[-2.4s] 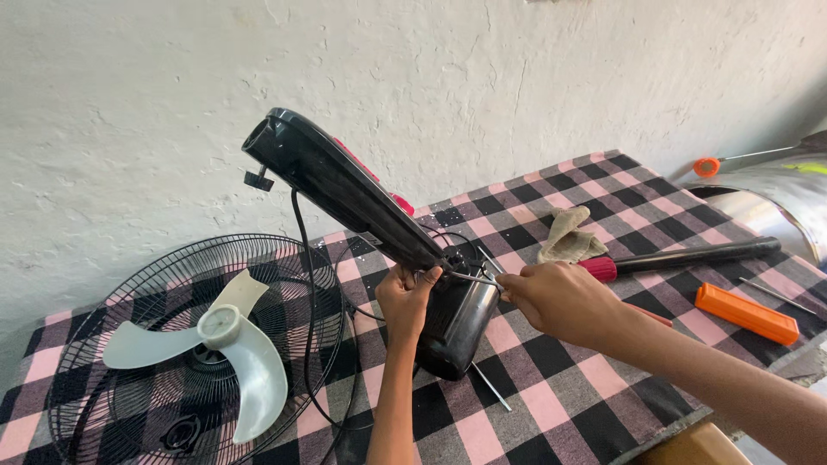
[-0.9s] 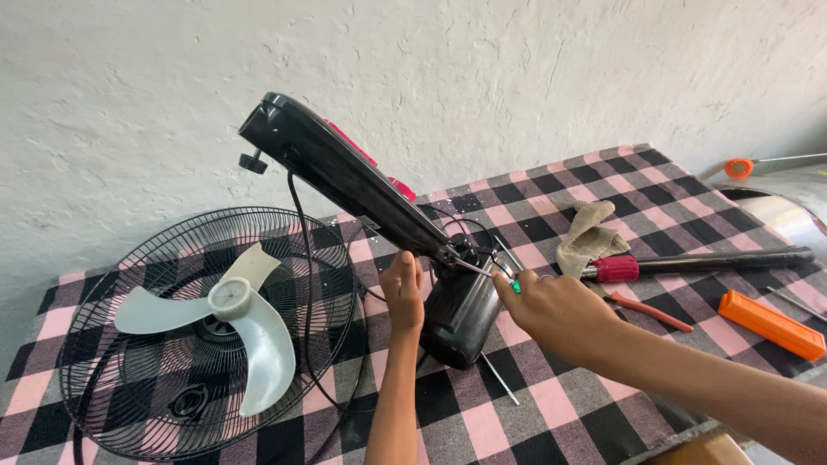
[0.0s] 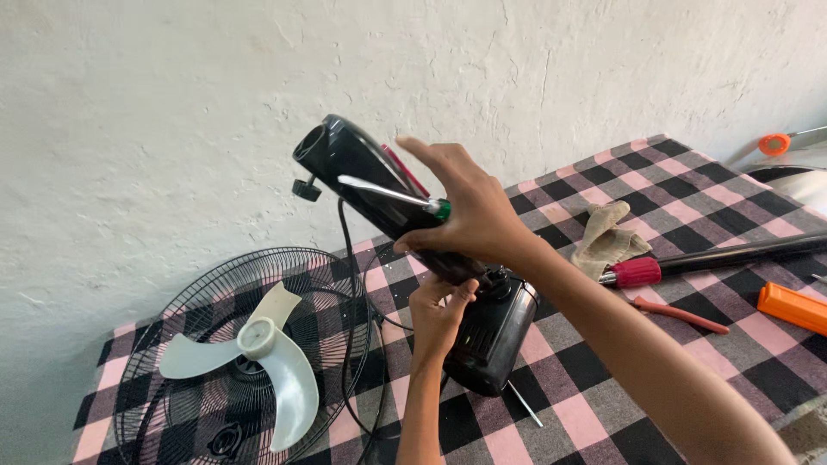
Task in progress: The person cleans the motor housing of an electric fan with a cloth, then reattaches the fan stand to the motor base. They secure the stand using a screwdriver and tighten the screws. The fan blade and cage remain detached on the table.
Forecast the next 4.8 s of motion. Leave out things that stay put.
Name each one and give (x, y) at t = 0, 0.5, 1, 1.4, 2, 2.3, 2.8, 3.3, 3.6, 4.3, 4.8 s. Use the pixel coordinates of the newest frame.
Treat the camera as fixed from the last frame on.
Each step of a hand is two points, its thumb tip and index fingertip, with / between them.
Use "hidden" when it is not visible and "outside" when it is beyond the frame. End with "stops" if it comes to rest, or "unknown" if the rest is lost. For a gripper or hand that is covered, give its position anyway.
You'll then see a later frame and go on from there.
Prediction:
black fan motor and neck assembly: (403, 222) (402, 203) (451, 229) (481, 206) (463, 225) (462, 221) (442, 220) (452, 226) (440, 227) (456, 228) (486, 226)
green-handled screwdriver: (429, 205) (436, 205) (472, 172) (533, 168) (598, 325) (561, 397) (559, 335) (555, 330) (552, 318) (554, 311) (565, 312)
left hand: (473, 285)/(470, 296) (504, 288)/(471, 280) (499, 296)/(483, 292) (496, 302)/(477, 296) (479, 285)/(468, 281) (485, 286)/(468, 279) (466, 276)/(462, 287) (471, 283)/(464, 295) (466, 281)/(462, 288) (478, 283)/(471, 286) (482, 288)/(480, 280)
right hand: (398, 247)/(405, 139) (420, 237)/(429, 161) (469, 218)/(431, 145) (515, 202)/(492, 141) (603, 297)/(579, 308) (562, 376)/(551, 373) (569, 368)/(568, 339) (569, 352)/(559, 325) (569, 336)/(556, 317) (580, 332)/(543, 299) (582, 338)/(554, 301)

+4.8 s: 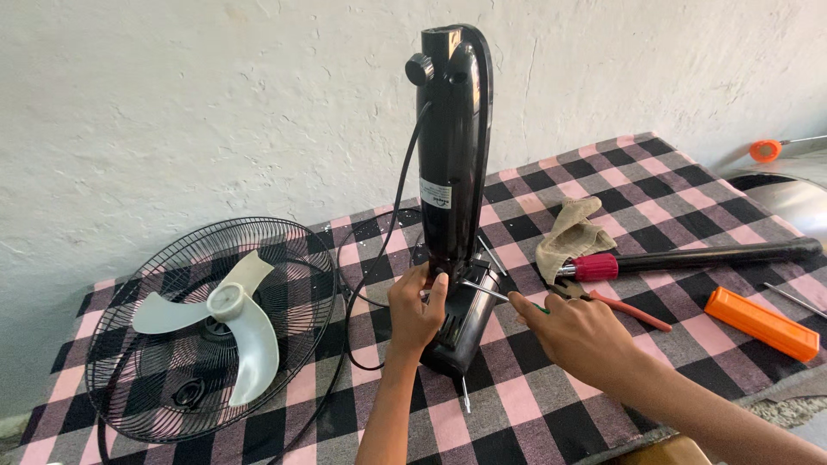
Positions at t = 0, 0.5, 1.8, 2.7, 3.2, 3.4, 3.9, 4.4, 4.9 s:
black fan motor and neck assembly: (451, 213) (446, 213) (415, 212) (381, 234) (383, 245) (384, 244) (379, 245) (379, 236) (364, 224)
green-handled screwdriver: (522, 302) (512, 303) (544, 312) (538, 310) (547, 308) (547, 307) (544, 311) (529, 281) (508, 243)
left hand: (442, 274)/(442, 266) (455, 274)/(446, 270) (415, 250)/(418, 278) (405, 251)/(408, 259) (404, 262)/(412, 264) (409, 262)/(412, 260) (409, 261)/(402, 252) (406, 255)/(401, 245) (429, 263)/(400, 225)
right hand: (536, 329)/(513, 291) (517, 323)/(510, 294) (552, 318)/(552, 306) (548, 317)/(550, 306) (547, 319)/(551, 304) (546, 320)/(550, 303) (526, 314)/(537, 296) unknown

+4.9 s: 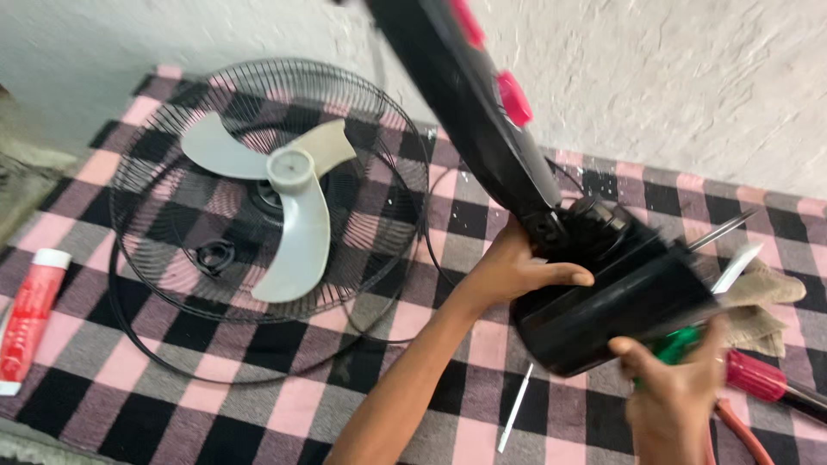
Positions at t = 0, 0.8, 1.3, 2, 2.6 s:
black fan motor and neck assembly: (517, 181) (458, 241) (465, 236) (445, 230) (447, 222)
green-handled screwdriver: (698, 316) (728, 190) (645, 253) (604, 290) (598, 282)
beige cloth: (759, 304) (759, 304) (759, 304) (759, 304) outside
left hand: (587, 292)/(566, 210) (567, 274)/(532, 176) (547, 274)/(536, 267) (530, 267)/(510, 248) (535, 256)/(516, 242)
right hand: (615, 340)/(682, 300) (615, 274)/(726, 180) (591, 290)/(642, 233) (607, 318)/(638, 301) outside

